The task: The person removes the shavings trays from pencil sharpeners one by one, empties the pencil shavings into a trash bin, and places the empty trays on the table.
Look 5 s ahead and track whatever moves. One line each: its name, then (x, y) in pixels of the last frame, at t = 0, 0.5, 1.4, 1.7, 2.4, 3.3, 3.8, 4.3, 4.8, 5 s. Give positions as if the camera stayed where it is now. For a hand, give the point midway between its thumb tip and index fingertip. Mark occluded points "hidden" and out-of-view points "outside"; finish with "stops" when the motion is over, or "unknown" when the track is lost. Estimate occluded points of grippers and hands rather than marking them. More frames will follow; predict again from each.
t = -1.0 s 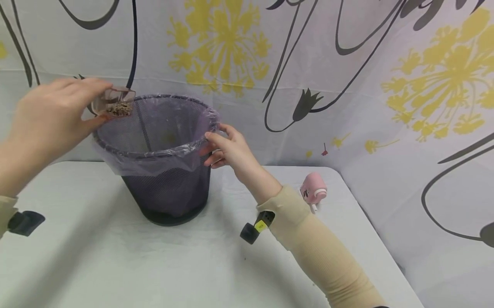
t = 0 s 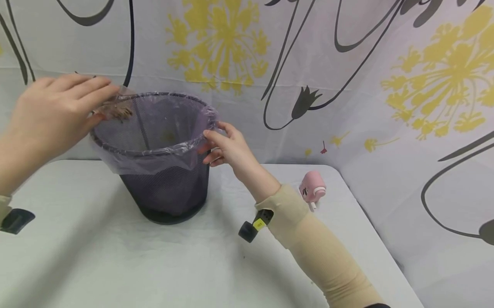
left hand: (113, 102) (117, 100) (111, 97) (112, 103) (115, 104) (113, 103) (102, 109) (109, 105) (103, 109) (102, 112)

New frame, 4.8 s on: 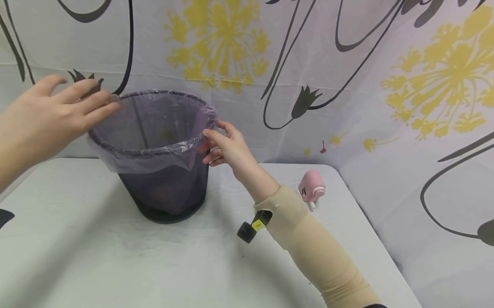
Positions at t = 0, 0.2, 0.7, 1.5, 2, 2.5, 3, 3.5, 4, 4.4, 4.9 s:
clear pink shavings tray: (110, 106) (111, 106) (108, 100) (92, 92) (79, 88) (68, 90) (54, 95) (49, 106) (47, 119) (50, 131) (61, 144)
left hand: (101, 107) (100, 109) (103, 99) (83, 88) (67, 86) (58, 92) (48, 99) (43, 109) (35, 119) (41, 135) (54, 151)

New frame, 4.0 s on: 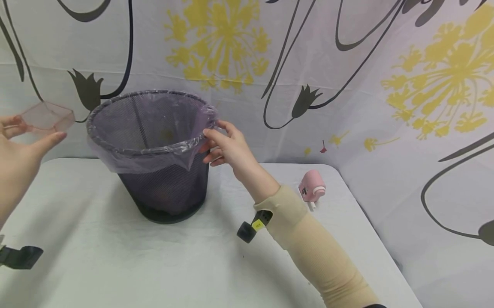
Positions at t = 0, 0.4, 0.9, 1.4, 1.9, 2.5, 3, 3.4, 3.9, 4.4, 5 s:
clear pink shavings tray: (47, 119) (50, 131) (61, 144) (74, 155) (80, 169) (84, 179) (85, 188) (87, 196) (88, 200) stops
left hand: (35, 119) (41, 135) (54, 151) (70, 162) (78, 175) (82, 186) (83, 198) (85, 204) (85, 208) (84, 211) (85, 214)

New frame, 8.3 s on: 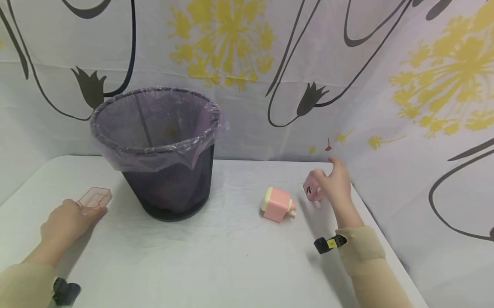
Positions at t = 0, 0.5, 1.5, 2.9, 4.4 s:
pink pencil sharpener with white trim: (314, 186) (317, 184) (317, 184) (317, 185) (322, 166)
left hand: (91, 210) (90, 209) (90, 210) (91, 184) (93, 161)
right hand: (327, 164) (328, 179) (324, 184) (325, 184) (325, 166)

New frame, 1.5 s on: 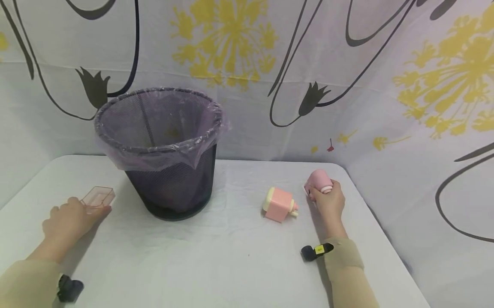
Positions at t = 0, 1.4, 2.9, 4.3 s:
pink pencil sharpener with white trim: (319, 184) (319, 185) (323, 166) (311, 185)
clear shavings tray of the pink and white sharpener: hidden hidden (304, 169) (283, 184)
left hand: (94, 209) (95, 183) (98, 160) (177, 184)
right hand: (326, 184) (327, 184) (327, 166) (315, 185)

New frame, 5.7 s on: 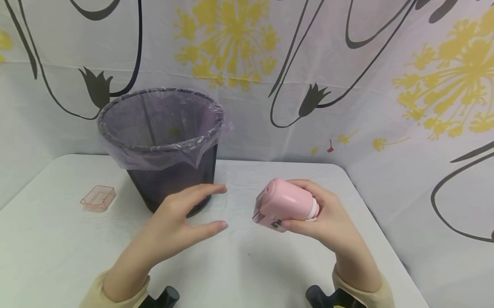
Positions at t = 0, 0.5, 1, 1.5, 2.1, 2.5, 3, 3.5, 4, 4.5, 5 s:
pink pencil sharpener with white trim: (283, 205) (273, 214) (267, 222) (268, 226) stops
clear shavings tray of the pink and white sharpener: (259, 211) (249, 223) (243, 230) stops
left hand: (229, 206) (244, 217) (255, 231) (255, 236) (253, 236) stops
right hand: (287, 205) (275, 214) (267, 225) (267, 230) stops

